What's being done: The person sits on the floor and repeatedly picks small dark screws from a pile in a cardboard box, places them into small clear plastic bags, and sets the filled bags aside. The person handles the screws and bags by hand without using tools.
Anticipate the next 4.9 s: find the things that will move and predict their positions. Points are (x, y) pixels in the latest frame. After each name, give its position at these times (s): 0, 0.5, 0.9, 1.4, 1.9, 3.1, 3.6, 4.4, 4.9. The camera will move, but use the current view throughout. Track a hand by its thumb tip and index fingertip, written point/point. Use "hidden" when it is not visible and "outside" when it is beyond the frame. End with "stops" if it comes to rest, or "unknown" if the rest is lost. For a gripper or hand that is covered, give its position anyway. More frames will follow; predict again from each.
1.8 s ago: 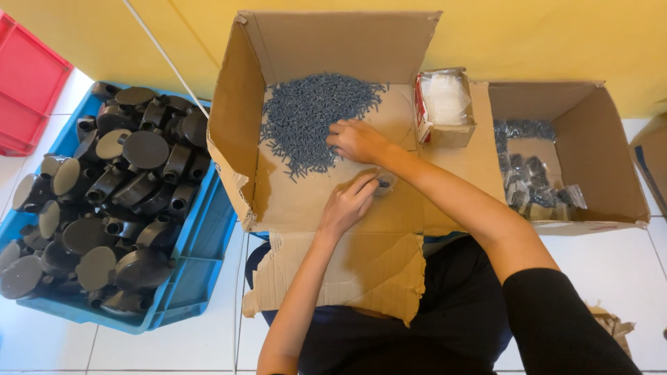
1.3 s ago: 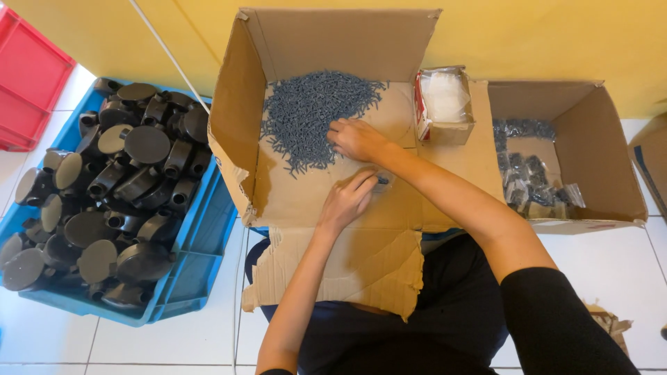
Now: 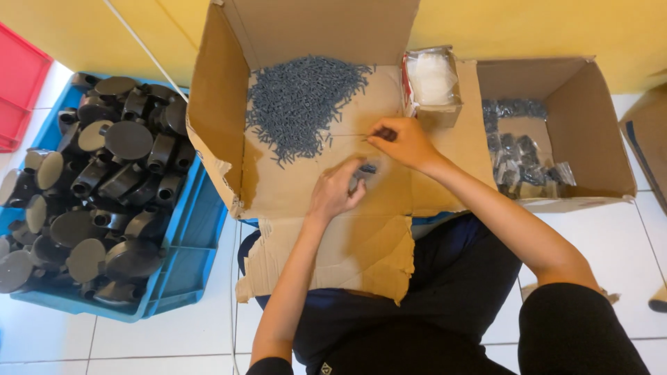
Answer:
small clear plastic bag of screws: (364, 172) (359, 179) (360, 179) (358, 176) (358, 177) (365, 173) (346, 168) stops
small handful of dark screws: (385, 134) (370, 173) (370, 173) hidden hidden hidden hidden hidden hidden
left hand: (364, 178)/(366, 162) (364, 187)/(362, 155) (364, 187)/(364, 157) (365, 184)/(362, 156) (362, 184)/(360, 153) (361, 181)/(366, 173) (341, 175)/(339, 172) (347, 182)/(350, 163) (339, 178)/(345, 174)
right hand: (368, 142)/(369, 136) (373, 170)/(377, 167) (373, 174)/(379, 172) (367, 171)/(369, 169) (370, 187)/(371, 185) (372, 177)/(377, 176) (362, 170)/(354, 170) (337, 147)/(337, 147) (364, 167)/(363, 162)

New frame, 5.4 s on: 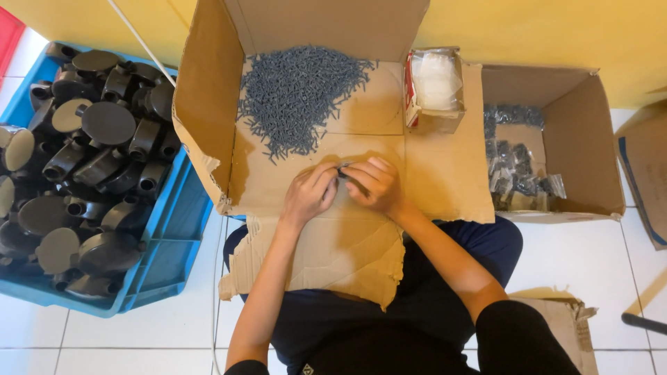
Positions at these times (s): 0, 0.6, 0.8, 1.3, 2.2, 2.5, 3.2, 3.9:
left hand: (335, 176)/(339, 174) (336, 177)/(340, 174) (336, 176)/(340, 173) (336, 175)/(340, 173) (341, 173)/(344, 161) (341, 178)/(340, 147) stops
right hand: (344, 184)/(342, 171) (337, 193)/(339, 174) (334, 193)/(339, 175) (333, 191)/(339, 176) (337, 185)/(342, 168) (341, 179)/(343, 170) (359, 137)/(355, 123) (339, 118)/(338, 112)

